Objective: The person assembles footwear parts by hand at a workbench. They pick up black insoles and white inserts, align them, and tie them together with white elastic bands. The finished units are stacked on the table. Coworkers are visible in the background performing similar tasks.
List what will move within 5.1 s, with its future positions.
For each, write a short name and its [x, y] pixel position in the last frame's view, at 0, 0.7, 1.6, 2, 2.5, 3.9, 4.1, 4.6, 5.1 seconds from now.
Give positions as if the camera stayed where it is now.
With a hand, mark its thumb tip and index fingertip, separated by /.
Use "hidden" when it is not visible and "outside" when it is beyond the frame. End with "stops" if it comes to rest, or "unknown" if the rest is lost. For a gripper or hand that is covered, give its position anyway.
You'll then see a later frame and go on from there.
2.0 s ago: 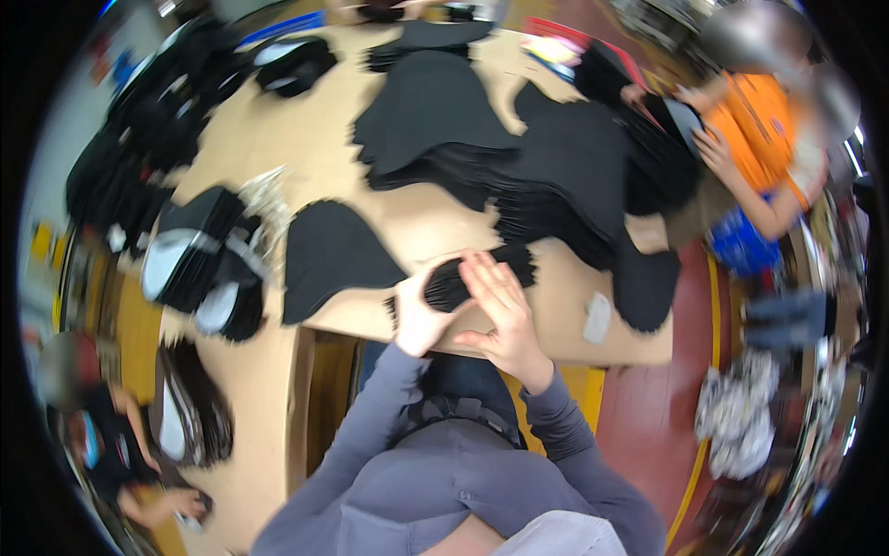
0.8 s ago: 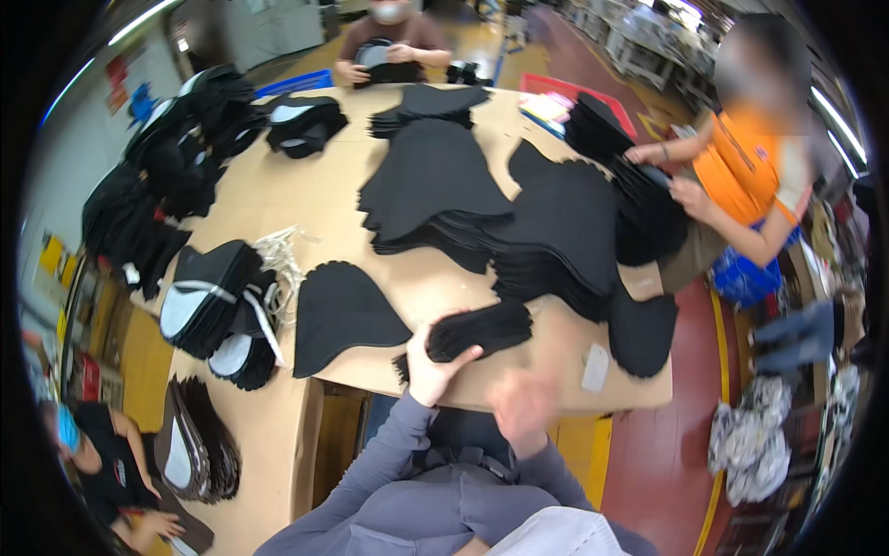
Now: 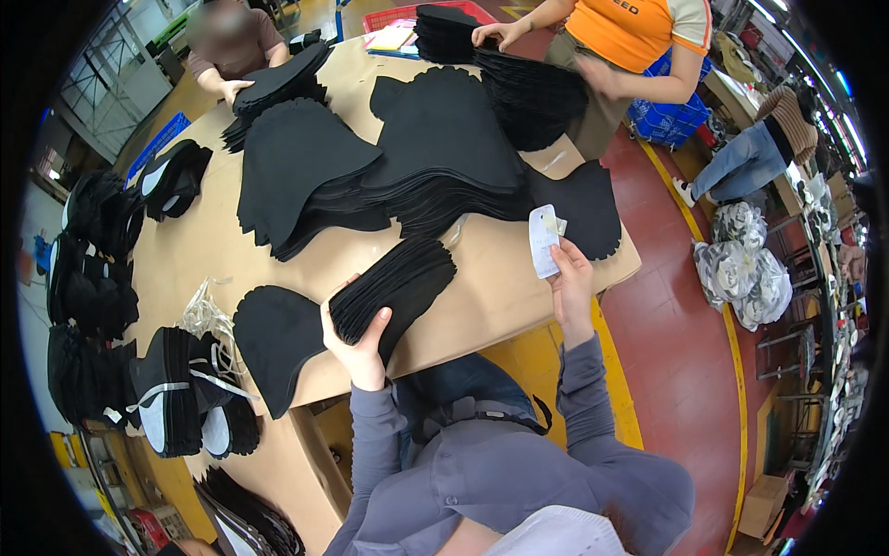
thick stack of black fabric panels with white inserts: [393, 292] [397, 288] [391, 286] [400, 300] [411, 318] [416, 351] [418, 339] [421, 339] [363, 293]
white paper tag: [545, 240] [519, 258] [519, 268] stops
left hand: [388, 307]/[351, 285] [410, 303]/[371, 278] [402, 304]/[356, 283] [429, 297]/[391, 271] [359, 414]/[328, 353] [376, 349]/[366, 332] [383, 350]/[376, 336] [389, 360]/[372, 340] [385, 404]/[396, 354]
right hand: [554, 248]/[549, 239] [502, 285]/[513, 257] [350, 68]/[340, 58] [510, 236]/[500, 215] [451, 320]/[424, 286] [452, 332]/[449, 304] [452, 324]/[448, 292] [458, 314]/[454, 292] [392, 276]/[380, 251]

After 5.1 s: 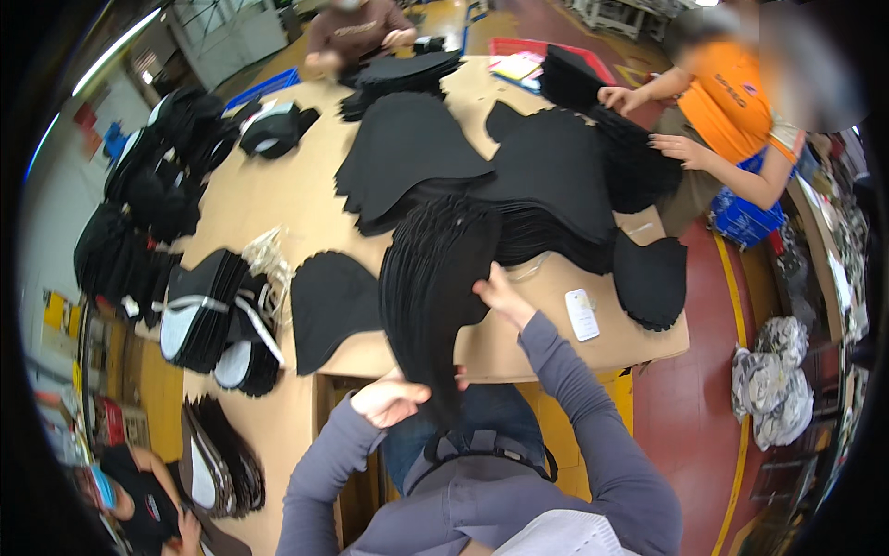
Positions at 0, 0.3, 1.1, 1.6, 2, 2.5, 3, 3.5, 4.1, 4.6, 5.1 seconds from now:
thick stack of black fabric panels with white inserts: [438, 289] [439, 285] [417, 308] [423, 311] [425, 311] [427, 310] [429, 309] [424, 312] [425, 310] [436, 300] [440, 301]
left hand: [426, 395]/[450, 355] [450, 367]/[453, 343] [444, 370]/[443, 345] [443, 376]/[442, 347] [443, 378]/[439, 347] [445, 381]/[442, 351] [445, 383]/[438, 352] [438, 388]/[433, 360] [437, 381]/[433, 358] [452, 381]/[438, 352] [444, 379]/[437, 350]
right hand: [467, 285]/[463, 259] [468, 279]/[457, 265] [458, 319]/[467, 289] [461, 319]/[463, 308] [456, 321]/[465, 291] [443, 319]/[454, 309] [456, 318]/[450, 294] [448, 325]/[437, 296] [449, 323]/[443, 303] [441, 325]/[454, 289] [445, 328]/[457, 324]

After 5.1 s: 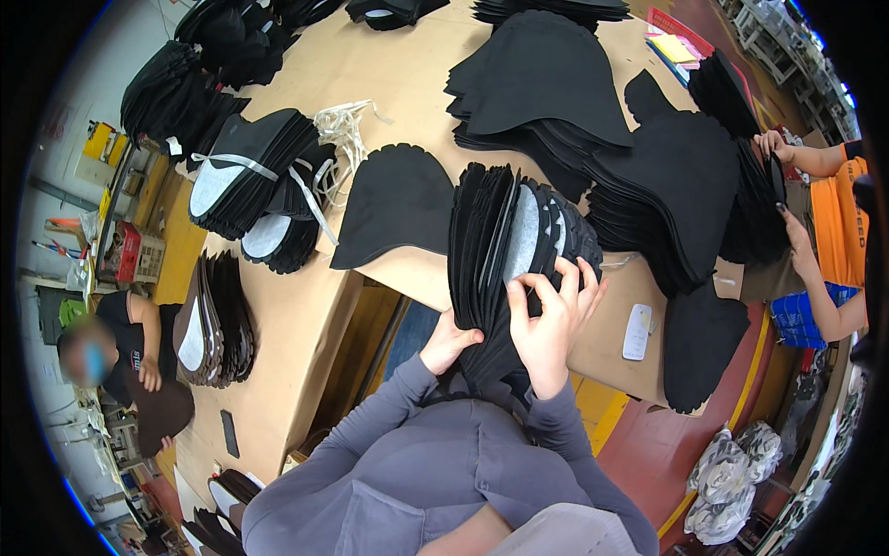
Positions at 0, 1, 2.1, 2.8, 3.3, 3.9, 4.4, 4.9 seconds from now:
thick stack of black fabric panels with white inserts: [514, 253] [538, 256] [581, 277] [593, 294] [600, 315] [552, 279] [566, 269] [405, 203]
thin stack of black fabric panels: [394, 203] [394, 203] [394, 203] [394, 203] [394, 203] [394, 203] [394, 203] [418, 223]
single black fabric panel: hidden hidden [554, 264] [699, 142] [681, 186] stops
left hand: [483, 336]/[485, 297] [493, 331]/[496, 283] [527, 343]/[516, 279] [632, 119]/[647, 168] [557, 288]/[559, 239] [513, 313]/[511, 254] [516, 303]/[501, 267] [373, 221]/[356, 203]
right hand: [510, 288]/[524, 288] [524, 284]/[539, 280] [554, 326]/[623, 315] [606, 332]/[638, 324] [606, 358]/[650, 345] [567, 313]/[611, 270] [584, 306]/[609, 285] [449, 208]/[472, 203]

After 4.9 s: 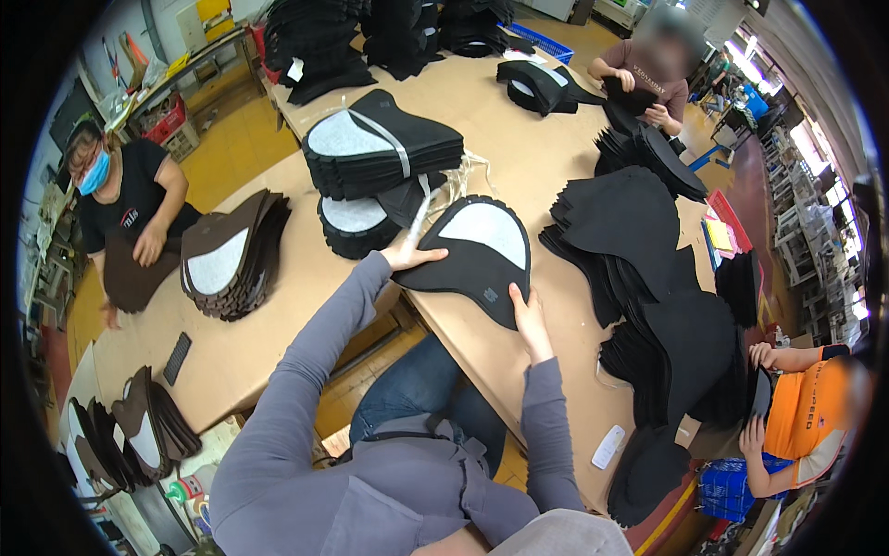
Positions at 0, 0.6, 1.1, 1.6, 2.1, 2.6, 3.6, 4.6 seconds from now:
thick stack of black fabric panels with white inserts: [472, 257] [522, 318] [546, 366] [536, 359] [541, 347] [541, 347] [541, 347] [482, 403]
thin stack of black fabric panels: [499, 286] [523, 322] [554, 350] [537, 366] hidden hidden hidden hidden
white elastic band: hidden hidden hidden hidden [417, 252] [515, 347] [534, 351] [477, 404]
left hand: [446, 256]/[432, 231] [493, 323]/[488, 282] [500, 367]/[521, 320] [489, 292]/[472, 263] [435, 265]/[433, 261] [488, 333]/[494, 336] [481, 311]/[491, 314] [430, 373]/[442, 371]
right hand: [510, 282]/[523, 287] [537, 375]/[568, 339] [545, 409]/[576, 391] [566, 395]/[571, 389] [552, 378]/[561, 359] [533, 400]/[532, 384] [594, 403]/[586, 407] [515, 440]/[505, 434]

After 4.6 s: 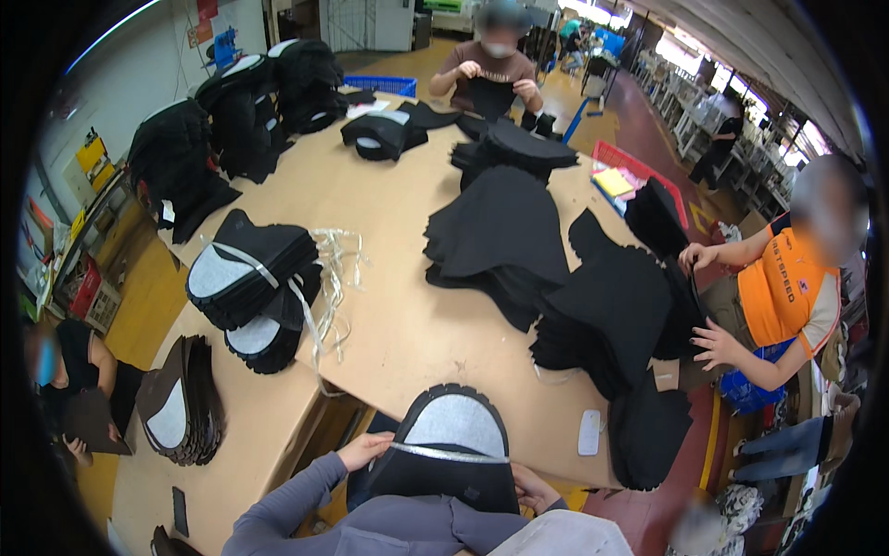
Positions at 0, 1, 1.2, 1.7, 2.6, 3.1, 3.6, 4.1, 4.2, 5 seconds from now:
thick stack of black fabric panels with white inserts: [447, 452] [474, 406] stops
white elastic band: [447, 453] [535, 406] [544, 409] [466, 382] [435, 386] [475, 394] [475, 400] [460, 399] [461, 400] [427, 384]
left hand: [391, 445]/[403, 438] [404, 396]/[420, 391] [377, 368]/[386, 367] [481, 382]/[483, 380] [419, 377]/[421, 374] [414, 388]/[418, 388] [393, 380]/[397, 373] [407, 374]/[408, 379] [393, 371]/[397, 375] [419, 385]/[418, 379]
right hand: [499, 468]/[487, 467] [539, 415]/[521, 409] [577, 403]/[573, 401] [459, 363]/[464, 371] [434, 378]/[436, 370] [432, 390]/[430, 383] [419, 384]/[428, 401] [412, 421]/[427, 429] [416, 418]/[430, 426] [423, 389]/[425, 387]

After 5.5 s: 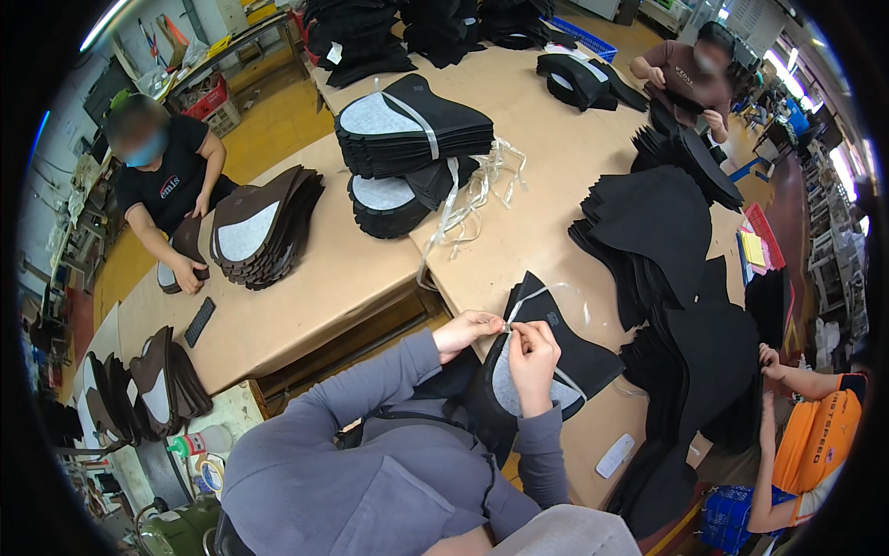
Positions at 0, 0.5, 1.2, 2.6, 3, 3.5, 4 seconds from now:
thick stack of black fabric panels with white inserts: [545, 361] [545, 361] [545, 361] [545, 371] [530, 350] [542, 155] [408, 97]
white elastic band: [511, 331] [511, 335] [509, 335] [479, 375] [528, 342] [522, 129] [406, 70]
left hand: [502, 324]/[507, 330] [512, 306]/[507, 308] [507, 304]/[501, 308] [499, 348]/[520, 319] [489, 327]/[500, 333] [410, 143]/[443, 139] [348, 84]/[371, 95]
right hand: [511, 333]/[514, 331] [515, 360]/[519, 362] [512, 355]/[524, 365] [560, 404]/[584, 378] [571, 368]/[562, 363] [579, 360]/[585, 333] [564, 385]/[563, 379]

